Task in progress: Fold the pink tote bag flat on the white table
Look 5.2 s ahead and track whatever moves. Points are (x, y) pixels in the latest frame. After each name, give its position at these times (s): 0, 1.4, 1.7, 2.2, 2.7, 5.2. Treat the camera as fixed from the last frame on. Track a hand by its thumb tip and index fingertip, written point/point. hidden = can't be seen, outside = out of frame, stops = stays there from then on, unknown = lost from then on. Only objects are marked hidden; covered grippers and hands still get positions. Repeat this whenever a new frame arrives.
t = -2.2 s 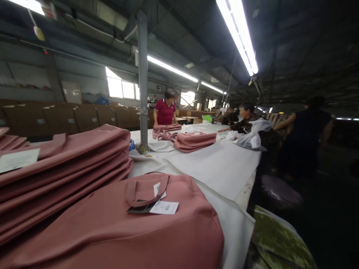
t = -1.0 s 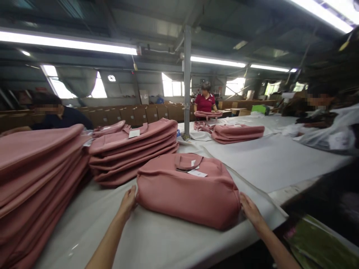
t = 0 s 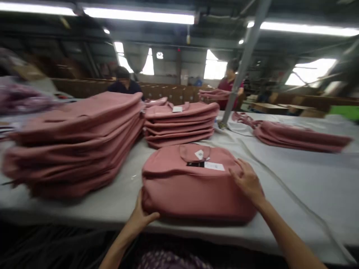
pink tote bag with tags: (197, 183) (212, 177) (211, 180) (202, 181) (193, 179) (185, 176)
left hand: (162, 204)/(145, 185) (159, 187)/(154, 186) (158, 185)/(153, 185) (158, 184)/(152, 184) (216, 185)/(216, 173) unknown
right hand: (228, 168)/(231, 159) (161, 168)/(161, 170) (160, 167)/(164, 167) (207, 181)/(211, 178) (217, 197)/(214, 189) (248, 187)/(253, 182)

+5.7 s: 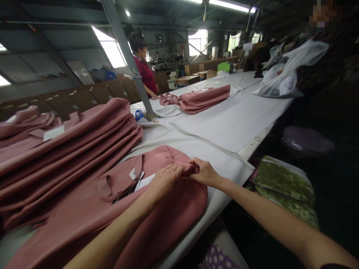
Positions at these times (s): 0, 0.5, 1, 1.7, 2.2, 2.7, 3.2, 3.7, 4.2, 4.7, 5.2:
pink tote bag with tags: (129, 211) (131, 210) (133, 208) (122, 213) (117, 215) (113, 214) (117, 219) (116, 233) (129, 218) (130, 216) (141, 214)
left hand: (181, 176)/(181, 175) (186, 175)/(187, 170) (189, 168)/(187, 168) (178, 178)/(181, 173) (173, 173)/(167, 168) (153, 208)/(155, 209) (142, 216)/(149, 209) (147, 221)/(148, 212) (152, 266)/(153, 243) outside/(125, 253) outside
right hand: (191, 176)/(188, 166) (190, 175)/(188, 165) (189, 172)/(188, 169) (185, 174)/(184, 163) (182, 166)/(183, 156) (172, 222)/(167, 208) (177, 227)/(167, 209) (152, 235)/(135, 236) (134, 224)/(124, 217) (137, 221)/(137, 226) (156, 246)/(138, 256)

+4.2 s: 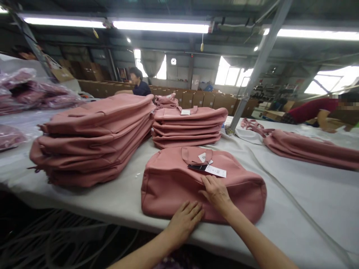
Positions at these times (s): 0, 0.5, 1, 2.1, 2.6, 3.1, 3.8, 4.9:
pink tote bag with tags: (201, 183) (202, 182) (209, 188) (192, 181) (189, 181) (199, 177) (187, 183) (184, 183)
left hand: (197, 224)/(205, 212) (183, 208)/(189, 198) (179, 211)/(183, 204) (189, 231)/(201, 208) (231, 222)/(236, 206) (239, 220)/(259, 215) (237, 232)/(252, 222) (245, 241)/(254, 239)
right hand: (202, 189)/(201, 179) (205, 189)/(204, 192) (204, 216)/(194, 208) (199, 224)/(200, 214) (273, 231)/(279, 219) unknown

